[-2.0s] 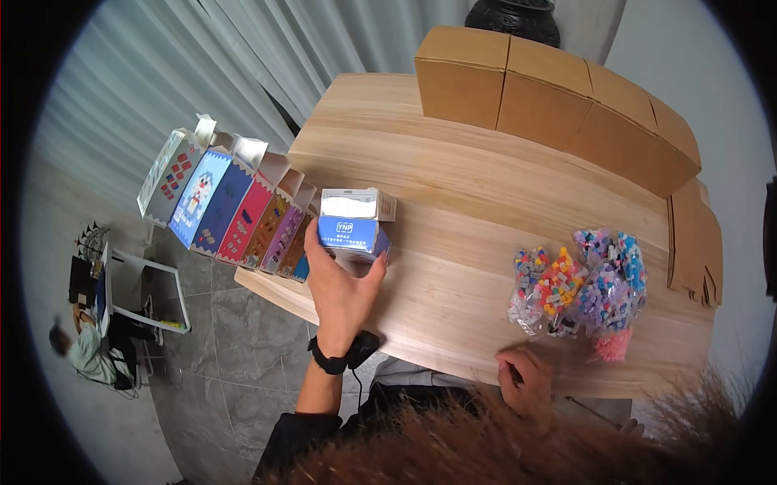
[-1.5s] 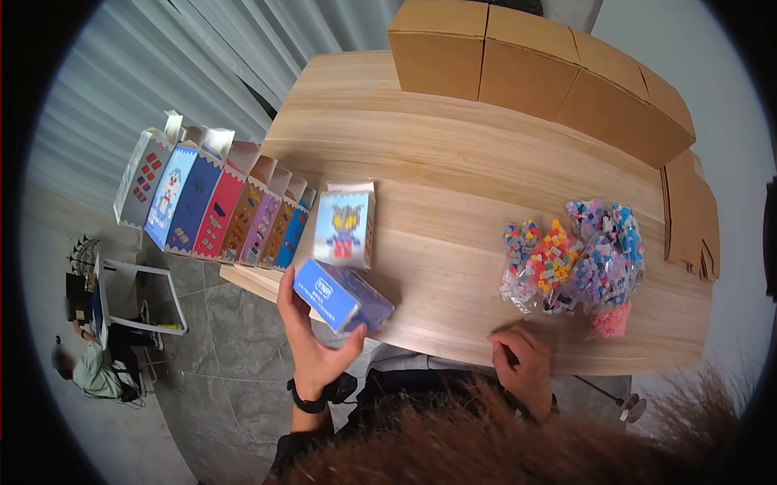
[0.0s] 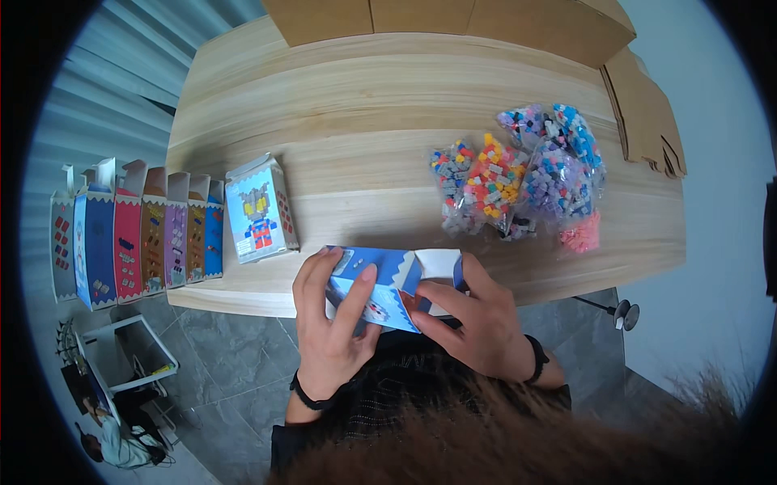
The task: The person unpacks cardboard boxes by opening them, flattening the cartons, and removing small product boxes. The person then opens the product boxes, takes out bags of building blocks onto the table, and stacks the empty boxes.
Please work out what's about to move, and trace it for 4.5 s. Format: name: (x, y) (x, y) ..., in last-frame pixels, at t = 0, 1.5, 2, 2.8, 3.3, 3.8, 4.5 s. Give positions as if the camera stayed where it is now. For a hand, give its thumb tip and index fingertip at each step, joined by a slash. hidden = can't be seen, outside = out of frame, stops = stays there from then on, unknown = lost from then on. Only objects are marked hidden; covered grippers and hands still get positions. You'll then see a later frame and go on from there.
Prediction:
blue cartoon-cat product box: (379, 287) (370, 275) (310, 290) (64, 258) (70, 250) stops
left hand: (371, 310)/(369, 265) (364, 311)/(306, 250) (317, 334)/(241, 285) (76, 307)/(40, 294) (102, 319)/(55, 289) (94, 316)/(55, 290) (103, 319)/(51, 284)
right hand: (422, 310)/(418, 287) (613, 211)/(626, 189) (428, 306)/(425, 279) (433, 293)/(430, 284) stops

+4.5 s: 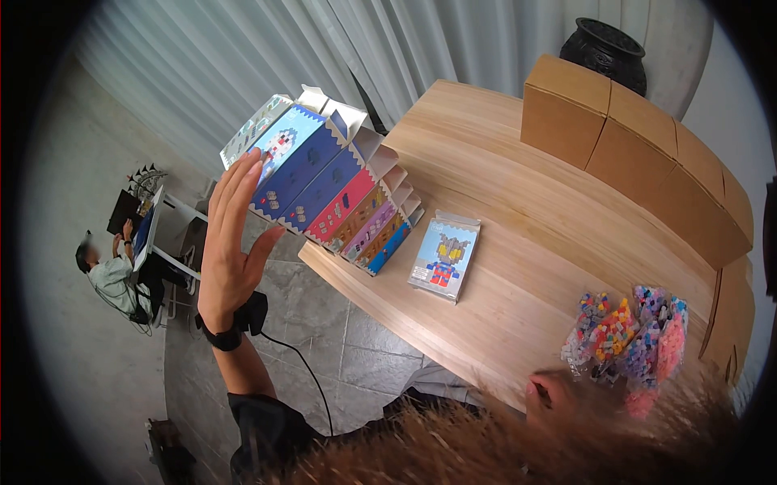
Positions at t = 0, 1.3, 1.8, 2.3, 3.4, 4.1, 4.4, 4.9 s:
gray robot product box: (444, 257) (444, 257) (444, 257) (444, 257) (471, 311) (502, 367) (480, 332) (469, 338)
small bag of pink blocks: hidden hidden hidden hidden hidden hidden (568, 367) (627, 293)
left hand: (277, 230)/(262, 163) (282, 219)/(236, 148) unknown
right hand: (531, 386)/(533, 380) (531, 386)/(533, 380) (531, 385)/(532, 379) (531, 385)/(533, 379) (525, 393)/(530, 380) (518, 384)/(530, 371) (591, 390)/(599, 390) (627, 323)/(635, 314)

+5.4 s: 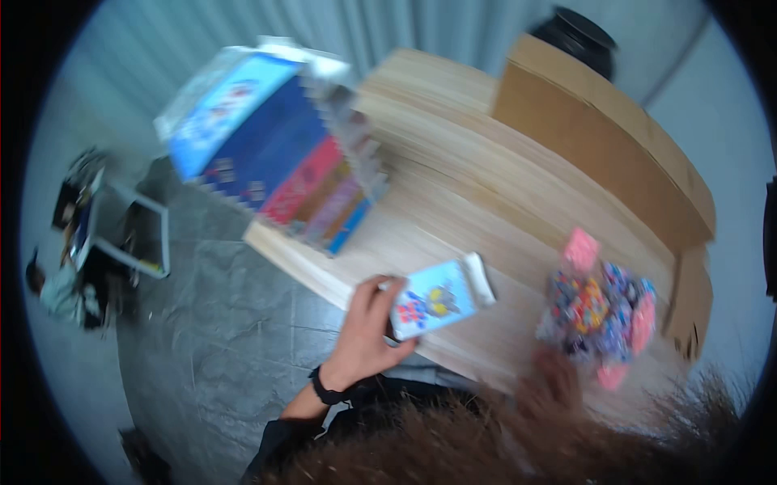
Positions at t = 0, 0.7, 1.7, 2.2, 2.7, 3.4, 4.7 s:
gray robot product box: (435, 298) (158, 73) (190, 71) stops
brown cardboard carton: (543, 91) (543, 91) (543, 91) (543, 91) (543, 91) (550, 88) (489, 267)
left hand: (413, 336)/(401, 281) (144, 115)/(119, 92) (154, 123)/(144, 93) (157, 124)/(145, 89) (77, 271)/(59, 230) (567, 118)/(570, 90) (454, 323)/(455, 299)
right hand: (524, 394)/(524, 383) (502, 383)/(504, 372) (502, 380)/(505, 369) (502, 380)/(506, 370) (503, 379)/(507, 371) (520, 385)/(525, 378) (517, 385)/(523, 373)

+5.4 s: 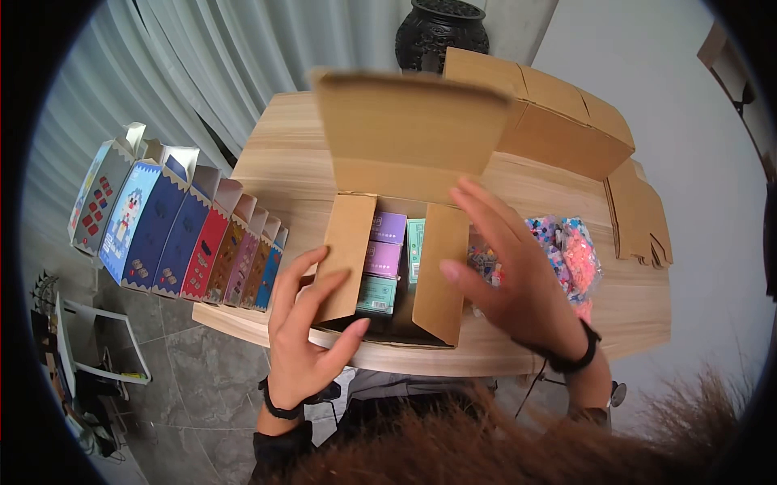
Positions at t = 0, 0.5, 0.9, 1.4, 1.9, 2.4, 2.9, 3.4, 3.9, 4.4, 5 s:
brown cardboard carton: (398, 255) (387, 277) (407, 279) (401, 285) (402, 286) (412, 251) (410, 240) stops
teal product box: (416, 249) (416, 249) (416, 249) (423, 262) (424, 280) (478, 254) (407, 276) (449, 274) (392, 361) (404, 359) (417, 355)
left hand: (362, 327)/(339, 270) (306, 309)/(288, 283) (330, 331)/(302, 301) (325, 333)/(297, 300) (325, 334)/(301, 302) (326, 292)/(299, 264) (327, 284)/(306, 254) (369, 374)/(305, 328) (382, 388)/(360, 336) (389, 386)/(375, 334) (399, 383)/(389, 332)
right hand: (450, 273)/(457, 207) (437, 292)/(456, 285) (437, 257)/(455, 240) (440, 283)/(431, 234) (454, 290)/(426, 237) (563, 274)/(536, 182) (437, 287)/(377, 237) (489, 317)/(515, 193) (435, 378)/(428, 338) (444, 376)/(434, 328) (448, 363)/(449, 351)

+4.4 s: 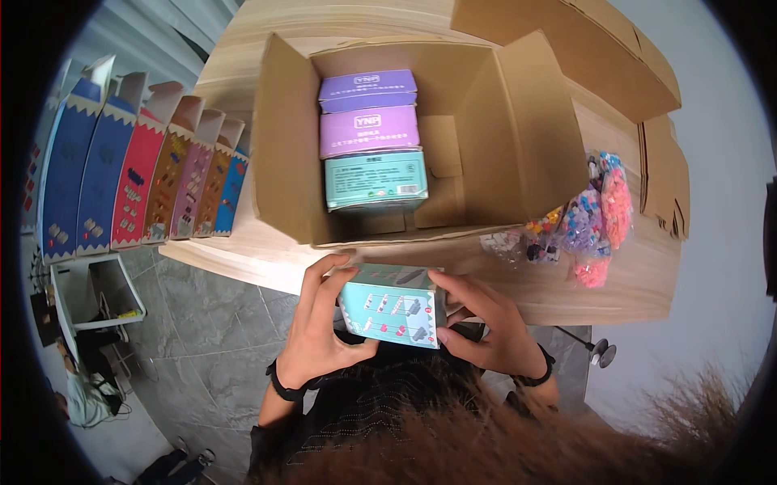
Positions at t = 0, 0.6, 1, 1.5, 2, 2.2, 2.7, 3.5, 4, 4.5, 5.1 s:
brown cardboard carton: (415, 143) (415, 143) (415, 143) (415, 143) (415, 143) (415, 143) (415, 143) (406, 126) (402, 103) (406, 95) (406, 95)
teal product box: (391, 307) (406, 301) (388, 292) (364, 305) (280, 260) (262, 199) stops
small bag of pink blocks: hidden hidden (554, 293) (613, 271) (615, 262) stops
teal product box: (375, 184) (375, 184) (375, 184) (375, 184) (375, 184) (375, 184) (375, 184) (370, 187) (426, 108) (489, 299) (414, 278)
pink-purple product box: (370, 131) (370, 131) (370, 131) (370, 131) (370, 131) (370, 131) (370, 131) (356, 139) (463, 28) (482, 238) (431, 252)
left hand: (372, 332)/(356, 269) (385, 330)/(374, 269) (372, 320)/(348, 257) (345, 339)/(317, 260) (288, 301)/(229, 278) (285, 256)/(215, 237) (330, 268)/(258, 228) (357, 256)/(342, 217) (341, 211)/(300, 151) (365, 254)/(312, 197) (400, 324)/(370, 234)
right hand: (441, 332)/(433, 269) (446, 312)/(449, 298) (585, 298)/(586, 299) (633, 284)/(629, 281) (620, 281)/(611, 290) (595, 285)/(588, 294) (549, 325)/(559, 325) (395, 206)/(363, 117) (463, 137)/(470, 3) (536, 319)/(565, 248) (477, 289)/(478, 261)

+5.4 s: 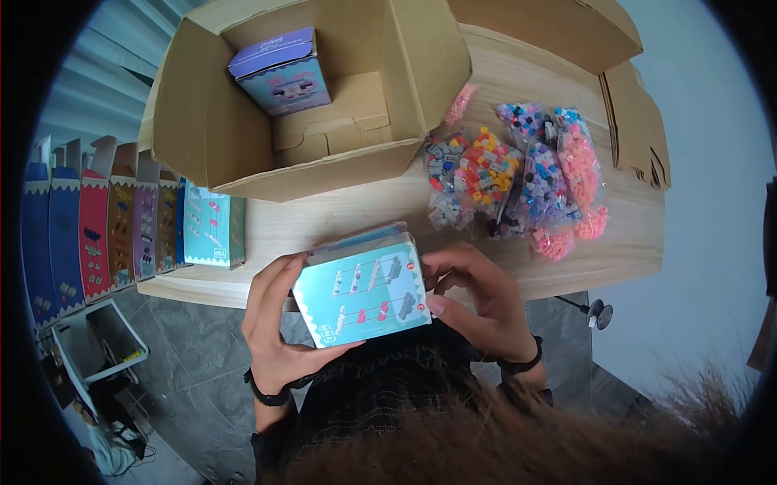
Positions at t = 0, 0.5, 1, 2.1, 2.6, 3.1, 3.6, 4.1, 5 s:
teal product box: (362, 292) (371, 294) (372, 300) (333, 285) (201, 256) (181, 232) (190, 224) (185, 234) (183, 229)
pink-purple product box: (358, 239) (358, 239) (358, 239) (358, 239) (358, 239) (358, 239) (358, 239) (358, 239) (371, 270)
bag of dark purple blocks: hidden hidden hidden (548, 169) (490, 139) (483, 143) (483, 142) (484, 141) (480, 148)
left hand: (357, 332)/(302, 257) (359, 333)/(308, 267) (359, 337)/(308, 274) (333, 326)/(264, 260) (234, 305)/(165, 284) (225, 265)/(152, 261) (231, 267)/(164, 255) (227, 277)/(159, 264) (354, 309)/(304, 254)
right hand: (430, 300)/(425, 259) (438, 302)/(437, 250) (426, 304)/(429, 278) (593, 183)/(624, 171) (513, 169)/(500, 145) (518, 176)/(498, 150) (521, 178)/(505, 156) (517, 178)/(504, 157) (431, 273)/(423, 255)

